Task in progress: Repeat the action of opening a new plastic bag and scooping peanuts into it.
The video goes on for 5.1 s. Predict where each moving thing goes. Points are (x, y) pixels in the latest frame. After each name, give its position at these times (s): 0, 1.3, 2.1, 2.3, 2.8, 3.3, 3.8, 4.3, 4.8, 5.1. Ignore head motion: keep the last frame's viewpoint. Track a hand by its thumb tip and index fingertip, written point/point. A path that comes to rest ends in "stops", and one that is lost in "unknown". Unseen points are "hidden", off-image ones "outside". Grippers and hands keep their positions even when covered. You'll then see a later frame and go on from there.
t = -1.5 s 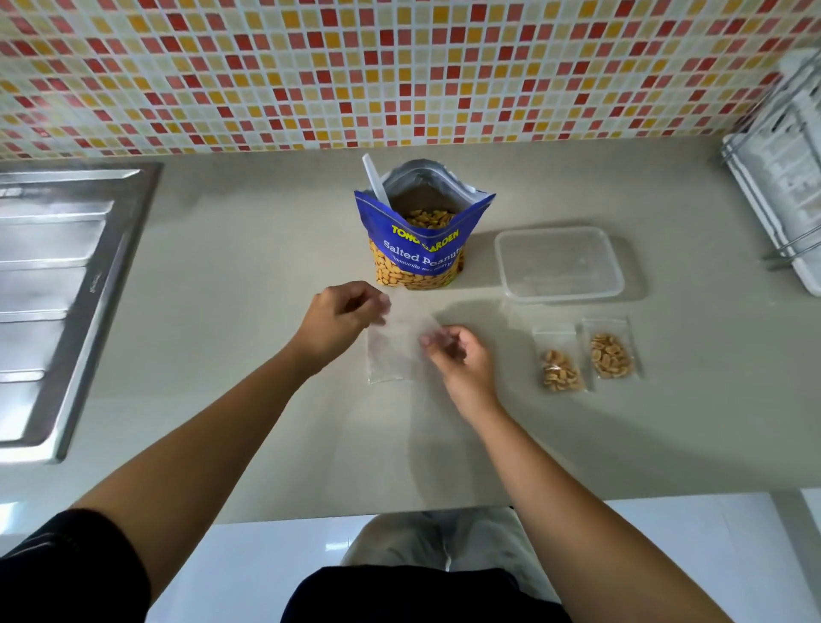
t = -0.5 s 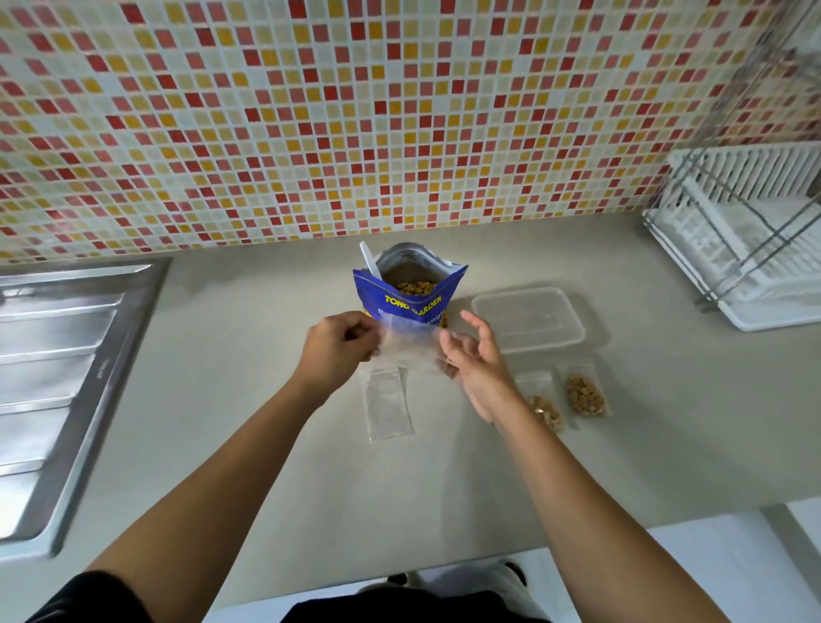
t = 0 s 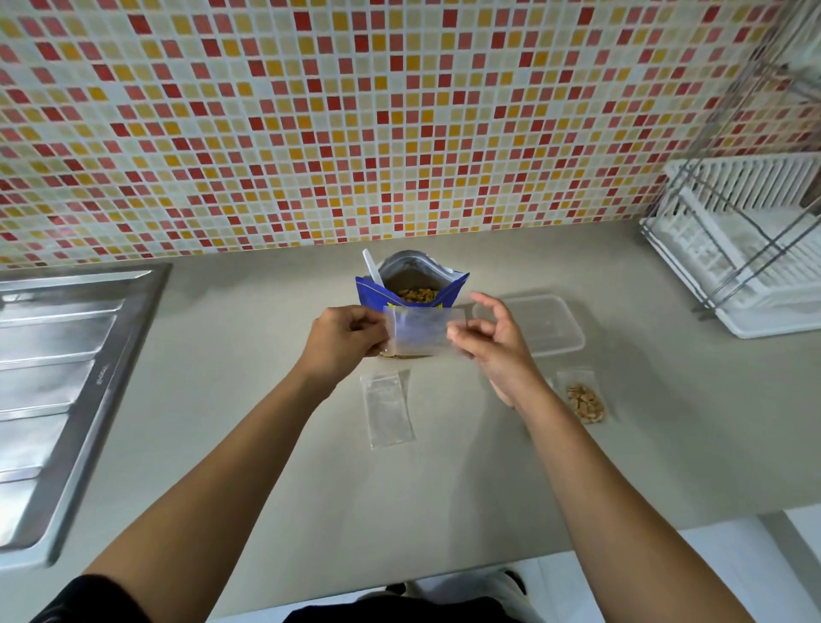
white plastic spoon: (375, 270) (375, 270) (392, 285) (396, 284) (403, 283) (403, 272) (378, 269) (366, 248) (394, 202) (380, 246)
small clear zip bag: (423, 331) (458, 291) (464, 293) (463, 294) (464, 294) (466, 291) (462, 271) (437, 273) (428, 263) (452, 272)
left hand: (378, 328)/(387, 325) (371, 238)/(346, 237) (376, 254)/(379, 273) (378, 251)/(382, 266) (389, 250)/(392, 267) (373, 241)/(383, 257) (331, 240)/(341, 252) (320, 212)/(330, 221) (368, 142)/(365, 159) (353, 198)/(357, 216)
right hand: (454, 330)/(470, 296) (434, 300)/(448, 268) (438, 284)/(449, 264) (439, 284)/(449, 264) (440, 282)/(450, 264) (444, 281)/(453, 264) (437, 281)/(454, 250) (410, 286)/(426, 255) (404, 266)/(424, 238) (429, 265)/(449, 242)

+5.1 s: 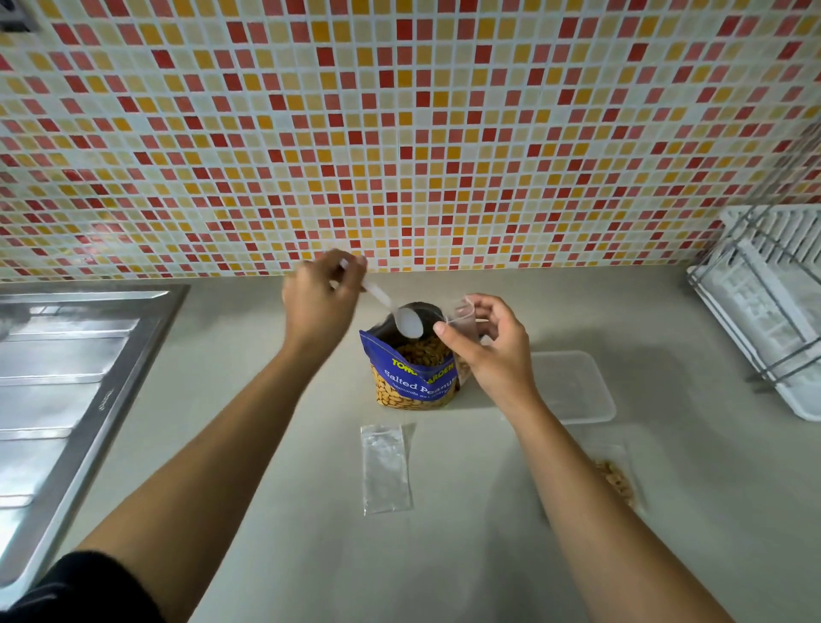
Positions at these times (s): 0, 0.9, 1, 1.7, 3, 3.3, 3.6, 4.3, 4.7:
white plastic spoon: (386, 302) (409, 327) (403, 323) (359, 293) (368, 324) stops
small clear zip bag: (463, 337) (470, 342) (472, 339) (450, 333) (471, 326) (467, 351) (493, 428) (506, 489) (505, 491)
left hand: (358, 252)/(363, 268) (377, 289)/(387, 304) (366, 286)/(376, 298) (307, 251)/(315, 257) (418, 343)/(420, 312) (466, 381)/(464, 376) (497, 433)/(499, 443) (478, 479)/(466, 471) (366, 446)/(360, 424)
right hand: (437, 328)/(462, 302) (443, 331)/(465, 308) (446, 329)/(468, 304) (420, 345)/(444, 312) (451, 290)/(486, 283) (470, 327)/(479, 317) (502, 394)/(509, 392) (516, 453)/(521, 437) (420, 459)/(420, 438)

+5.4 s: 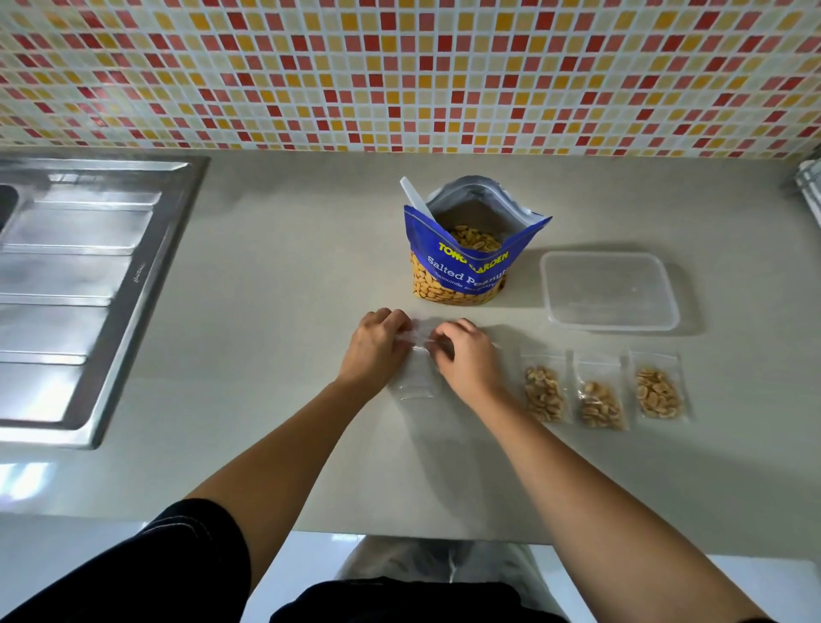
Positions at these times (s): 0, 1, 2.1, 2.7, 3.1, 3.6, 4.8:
white plastic spoon: (417, 199) (417, 199) (417, 199) (417, 199) (416, 199) (415, 200) (456, 227)
small clear zip bag: (417, 351) (455, 334) (479, 303) (484, 255) (515, 231) (541, 215) (570, 238)
left hand: (402, 339)/(403, 330) (422, 311)/(427, 312) (409, 284)/(427, 287) (421, 226)/(437, 230) (464, 210)/(477, 215) (407, 127)/(402, 152) (435, 184)/(451, 199)
right hand: (433, 345)/(434, 339) (471, 321)/(474, 318) (531, 271)/(554, 252) (535, 229)/(559, 188) (460, 270)/(490, 175) (482, 242)/(503, 188) (514, 225)/(535, 197)

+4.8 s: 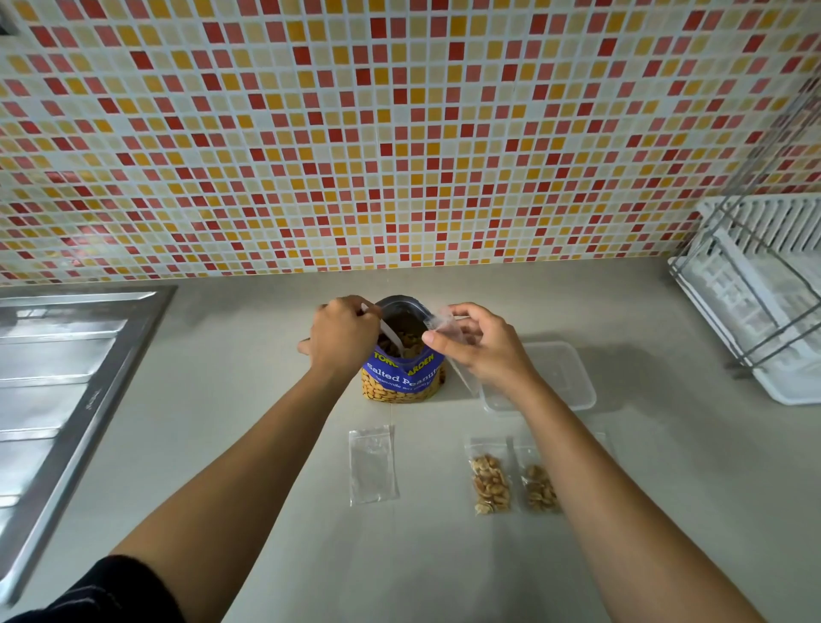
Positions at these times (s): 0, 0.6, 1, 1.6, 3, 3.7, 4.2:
white plastic spoon: (390, 334) (392, 321) (360, 314) (364, 262) (393, 324) (358, 310) (376, 268)
small clear zip bag: (455, 347) (454, 337) (440, 325) (386, 309) (434, 328) (431, 327) (398, 318)
left hand: (364, 304)/(378, 315) (357, 293)/(366, 302) (315, 288)/(325, 294) (339, 212)/(352, 230) (364, 296)/(376, 306) (308, 281)/(319, 285) (357, 220)/(365, 240)
right hand: (425, 334)/(443, 310) (429, 329)/(443, 307) (422, 342)/(442, 303) (378, 322)/(402, 291) (422, 318)/(441, 296) (414, 335)/(436, 304) (384, 324)/(410, 289)

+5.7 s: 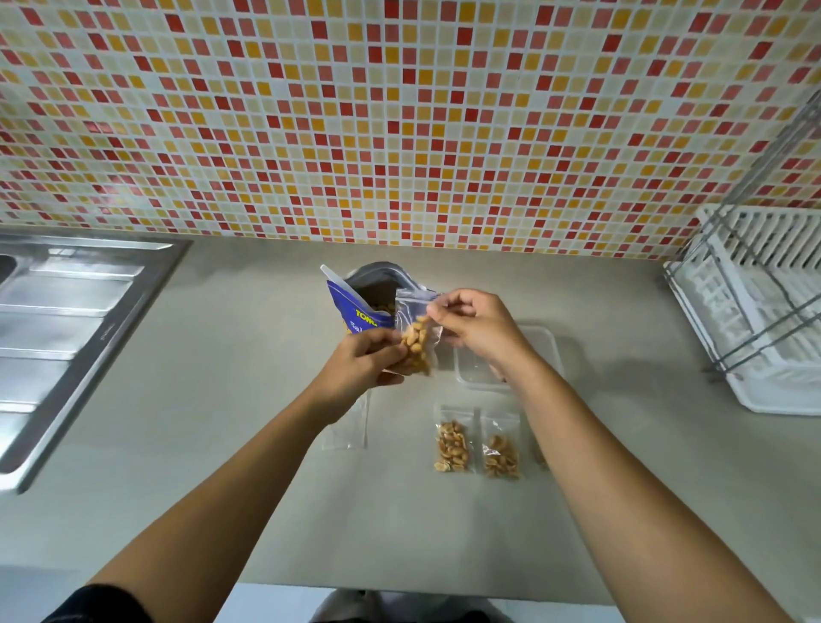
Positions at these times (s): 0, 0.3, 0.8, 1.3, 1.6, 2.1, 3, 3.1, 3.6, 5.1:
white plastic spoon: (336, 280) (336, 280) (336, 280) (336, 280) (336, 280) (336, 280) (336, 280) (336, 280) (336, 280) (372, 287)
small clear zip bag: (416, 334) (410, 388) (415, 434) (403, 437) stops
small clear zip bag: (346, 425) (346, 425) (346, 425) (340, 406) (342, 403) (328, 377) (331, 374) (333, 373) (337, 369) (399, 308)
left hand: (406, 347)/(411, 347) (410, 399)/(408, 406) (406, 435)/(394, 425) (328, 396)/(336, 379) (332, 394)/(338, 386) (316, 376)/(320, 365) (314, 364)/(319, 364) (315, 364)/(319, 365) (313, 360)/(318, 359) (366, 258)/(365, 261)
right hand: (427, 310)/(430, 306) (422, 367)/(424, 366) (430, 409)/(429, 402) (361, 401)/(362, 379) (361, 401)/(362, 393) (345, 383)/(363, 373) (375, 370)/(381, 353) (375, 371)/(386, 351) (399, 357)/(408, 345) (394, 309)/(418, 284)

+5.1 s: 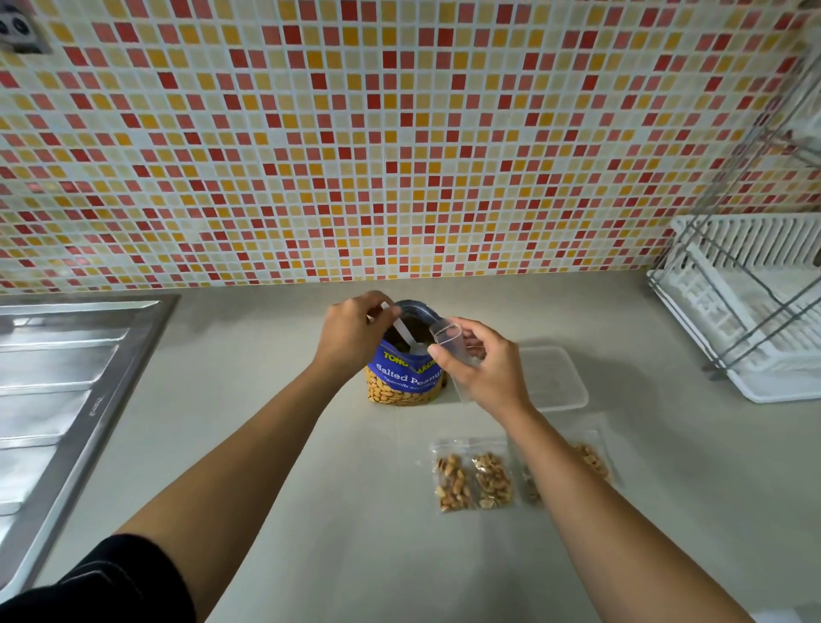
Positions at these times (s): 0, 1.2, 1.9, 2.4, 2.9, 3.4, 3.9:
white plastic spoon: (402, 329) (376, 320) (377, 271) (382, 310) (397, 332) (398, 322) (368, 313)
small clear zip bag: (453, 351) (457, 333) (423, 318) (446, 329) (453, 343) (453, 340) (456, 331)
left hand: (395, 301)/(391, 304) (340, 285)/(351, 297) (356, 224)/(363, 242) (374, 272)/(373, 278) (381, 299)/(386, 310) (370, 291)/(380, 303) (324, 285)/(333, 292)
right hand: (432, 349)/(448, 321) (431, 338)/(449, 307) (397, 321)/(417, 295) (427, 318)/(446, 296) (432, 329)/(448, 315) (432, 326)/(445, 312) (429, 322)/(450, 298)

